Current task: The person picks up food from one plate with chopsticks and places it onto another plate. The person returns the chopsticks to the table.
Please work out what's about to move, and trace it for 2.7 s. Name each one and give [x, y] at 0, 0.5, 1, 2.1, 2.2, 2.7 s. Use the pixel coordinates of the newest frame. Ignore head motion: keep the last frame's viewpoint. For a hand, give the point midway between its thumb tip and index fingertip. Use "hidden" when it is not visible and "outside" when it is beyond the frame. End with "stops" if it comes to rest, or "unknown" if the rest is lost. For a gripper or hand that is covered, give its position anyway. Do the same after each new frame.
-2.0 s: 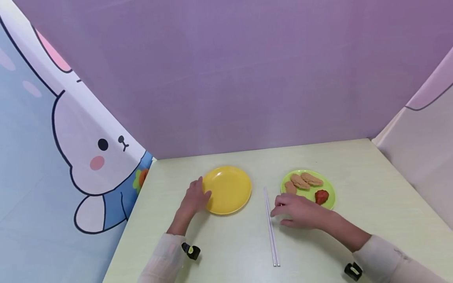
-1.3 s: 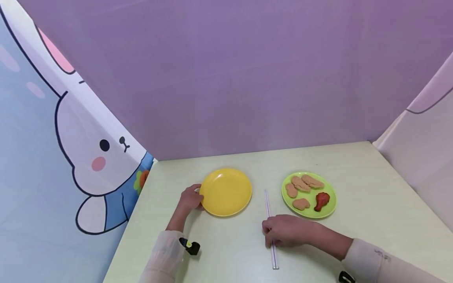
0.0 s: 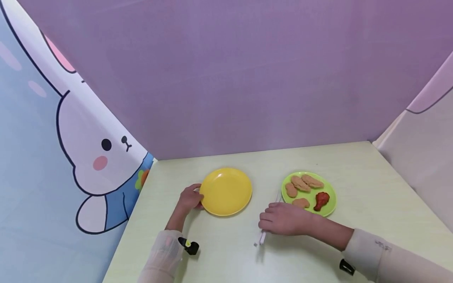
pair of white chopsticks: [270, 219] [265, 202] [269, 201] [289, 172] [293, 171] hidden
right hand: [264, 228] [263, 202] [265, 205] [279, 175] [283, 172] unknown

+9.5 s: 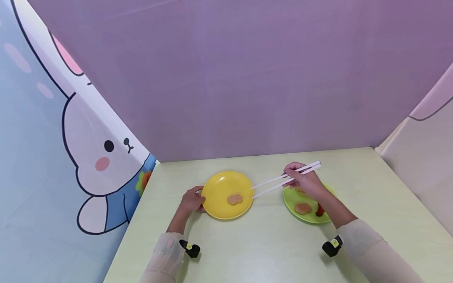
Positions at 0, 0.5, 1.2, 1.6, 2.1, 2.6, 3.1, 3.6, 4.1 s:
pair of white chopsticks: [287, 177] [310, 178] [335, 183] [339, 184] [338, 186] [338, 185] [338, 186] [338, 182] [326, 177]
tan chicken nugget: [303, 208] [303, 208] [303, 208] [303, 208] [303, 208] [298, 202] [299, 202] [296, 195] [285, 191]
right hand: [284, 172] [303, 174] [329, 177] [334, 178] [332, 181] [334, 181] [335, 180] [333, 176] [322, 171]

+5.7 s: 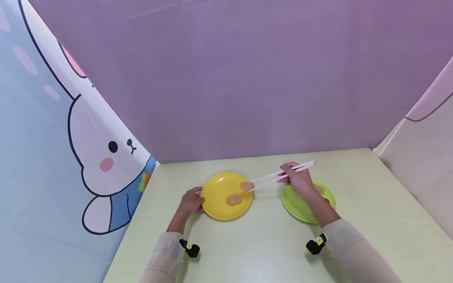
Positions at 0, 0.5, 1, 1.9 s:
pair of white chopsticks: [282, 175] [272, 177] [269, 177] [275, 175]
tan chicken nugget: [247, 186] [239, 189] stops
right hand: [280, 167] [269, 171] [267, 171] [273, 168]

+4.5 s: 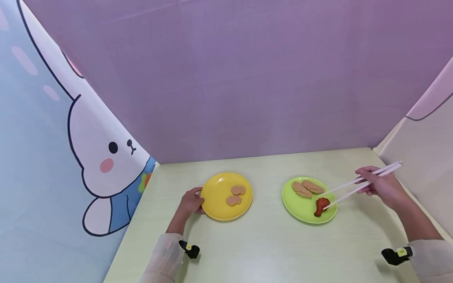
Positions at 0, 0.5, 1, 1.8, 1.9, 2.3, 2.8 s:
pair of white chopsticks: [361, 182] [361, 185] [361, 185] [356, 182] [354, 181] [346, 178] [330, 174]
red-brown chicken drumstick: [322, 206] [322, 206] [319, 205] [313, 201] [311, 200] [301, 194] [288, 188]
right hand: [357, 173] [356, 177] [356, 178] [351, 175] [349, 174] [342, 170] [327, 166]

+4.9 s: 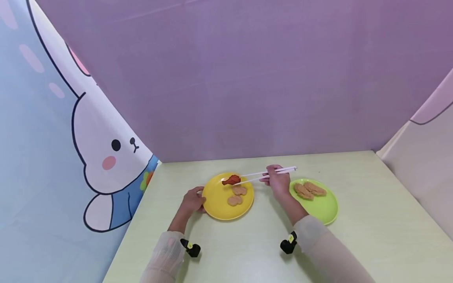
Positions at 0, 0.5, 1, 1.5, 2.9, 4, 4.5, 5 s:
pair of white chopsticks: [266, 175] [264, 177] [265, 176] [270, 174] [309, 176] [341, 185] [346, 189] [345, 191]
right hand: [267, 167] [263, 170] [264, 170] [270, 167] [307, 168] [339, 175] [343, 179] [342, 181]

